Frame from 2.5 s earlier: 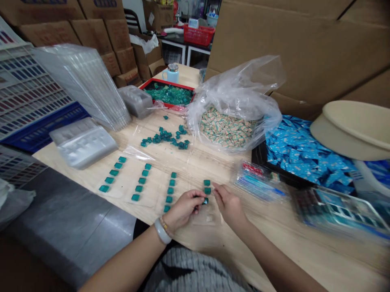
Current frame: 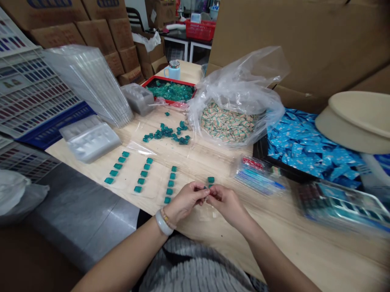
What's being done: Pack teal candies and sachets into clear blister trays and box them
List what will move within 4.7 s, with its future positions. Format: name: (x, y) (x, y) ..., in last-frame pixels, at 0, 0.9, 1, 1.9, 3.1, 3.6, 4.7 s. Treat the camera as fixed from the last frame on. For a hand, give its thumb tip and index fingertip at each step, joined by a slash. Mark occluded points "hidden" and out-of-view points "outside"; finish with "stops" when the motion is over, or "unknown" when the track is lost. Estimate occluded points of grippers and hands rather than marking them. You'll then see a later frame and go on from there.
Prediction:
teal square candy: hidden (206, 198) (207, 197) (218, 193) (207, 196) (210, 203) (210, 203)
teal square candy: hidden hidden hidden hidden hidden (213, 193) (220, 208)
left hand: (213, 191)/(208, 192) (211, 198)/(211, 197) (210, 198)/(211, 197) (215, 193)/(218, 192) (205, 179)/(218, 190) (211, 196)/(215, 189) (216, 208)/(216, 207)
right hand: (207, 196)/(206, 199) (207, 199)/(208, 203) (209, 197)/(211, 200) (223, 198)/(223, 192) (212, 204)/(206, 199) (216, 197)/(214, 201) (224, 211)/(221, 210)

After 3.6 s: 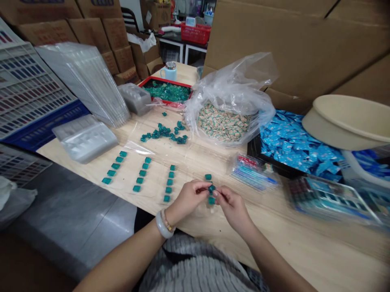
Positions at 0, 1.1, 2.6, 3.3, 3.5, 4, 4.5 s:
teal square candy: (211, 189) (219, 202) hidden (204, 202) stops
teal square candy: hidden hidden hidden (186, 127) (193, 134) (200, 146) hidden
left hand: (209, 192)/(213, 185) (215, 203)/(215, 203) (181, 122)/(180, 118) (186, 131)/(186, 131) (194, 139)/(193, 140) (192, 151)/(193, 148) (192, 143)/(189, 149)
right hand: (215, 192)/(212, 197) (222, 206)/(219, 205) (185, 125)/(182, 126) (190, 133)/(188, 133) (197, 139)/(196, 139) (203, 146)/(204, 149) (197, 151)/(198, 153)

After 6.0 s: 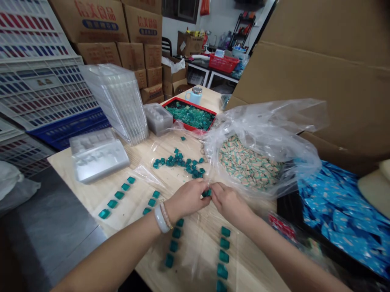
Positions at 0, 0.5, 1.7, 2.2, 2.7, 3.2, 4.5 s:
teal square candy: (207, 193) hidden (228, 191) (220, 184) (214, 189) (184, 171) (224, 196)
left hand: (209, 197)/(207, 198) (195, 171)/(190, 178) (228, 189)/(227, 195) (216, 180)/(218, 185) (209, 181)/(211, 185) (184, 169)/(185, 175) (204, 171)/(203, 169)
right hand: (213, 193)/(209, 194) (210, 108)/(211, 108) (230, 191)/(221, 188) (219, 190)/(218, 194) (230, 182)/(224, 187) (209, 100)/(207, 103) (224, 197)/(222, 198)

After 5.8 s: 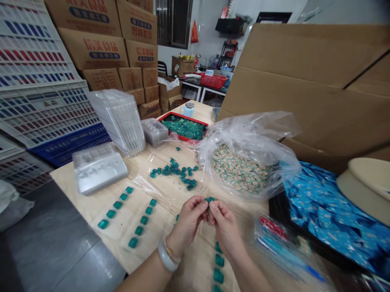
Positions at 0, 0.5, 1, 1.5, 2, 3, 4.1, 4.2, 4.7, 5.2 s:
teal square candy: (209, 201) (210, 217) (222, 214) (219, 217) (224, 210) (232, 200) (224, 206) stops
teal square candy: hidden hidden hidden hidden hidden hidden hidden (218, 184) (238, 201) (235, 204)
left hand: (209, 203)/(208, 205) (211, 211)/(209, 217) (223, 217)/(222, 223) (221, 214)/(224, 216) (222, 214)/(222, 222) (206, 174)/(207, 171) (213, 173)/(212, 176) (220, 180)/(221, 184) (231, 205)/(235, 189) (226, 211)/(227, 207)
right hand: (212, 203)/(212, 215) (212, 222)/(207, 211) (224, 222)/(219, 211) (223, 222)/(215, 206) (220, 223)/(213, 216) (234, 201)/(232, 203) (227, 189)/(221, 184) (226, 187)/(218, 184) (241, 203)/(236, 202) unknown

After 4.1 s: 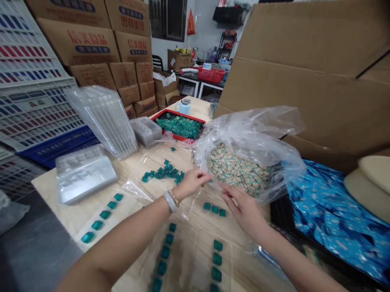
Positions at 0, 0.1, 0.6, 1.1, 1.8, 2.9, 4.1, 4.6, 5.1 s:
teal square candy: hidden (214, 192) (236, 210) (234, 212) (231, 215) (236, 213) hidden hidden hidden
left hand: (209, 179)/(208, 182) (216, 188)/(217, 192) (229, 216)/(233, 196) (224, 220)/(225, 215) (223, 219)/(225, 215) (238, 203)/(241, 211) (181, 196)/(183, 193) (173, 196)/(175, 199) (181, 180)/(180, 183)
right hand: (224, 197)/(218, 191) (222, 196)/(214, 192) (240, 213)/(234, 211) unknown

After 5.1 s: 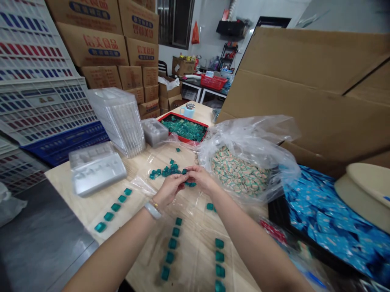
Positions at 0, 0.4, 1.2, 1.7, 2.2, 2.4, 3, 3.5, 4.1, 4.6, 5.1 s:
clear plastic candy tray: (213, 269) (213, 269) (213, 269) (213, 269) (213, 269) (222, 275) (296, 287) (281, 257) (283, 263) outside outside
blister tray with red sachet and blue pen: (282, 248) (282, 248) (282, 248) (282, 248) (282, 248) (282, 248) (282, 248) (282, 248) (289, 263) outside outside
teal square candy: (220, 271) (220, 271) (220, 271) (220, 271) (220, 271) (220, 271) (291, 280) (278, 255) (282, 263) outside outside
teal square candy: (220, 286) (220, 286) (220, 286) (220, 286) (220, 286) (220, 286) outside (295, 266) (299, 276) outside outside
teal square candy: outside outside outside outside outside outside outside (313, 279) outside outside outside
teal square candy: hidden (206, 180) (243, 216) (236, 218) (238, 212) stops
left hand: (190, 175)/(188, 179) (187, 188)/(186, 191) (198, 195)/(200, 187) (229, 213)/(229, 214) outside outside (283, 264)/(273, 235) (275, 231)/(268, 233) (283, 241)/(277, 238) (332, 289)/(313, 261) outside/(291, 279)
right hand: (185, 172)/(185, 171) (205, 178)/(208, 179) (247, 220)/(241, 218) (239, 219)/(233, 220) outside/(239, 291) outside outside (327, 277)/(315, 263) (332, 290)/(317, 272) outside outside

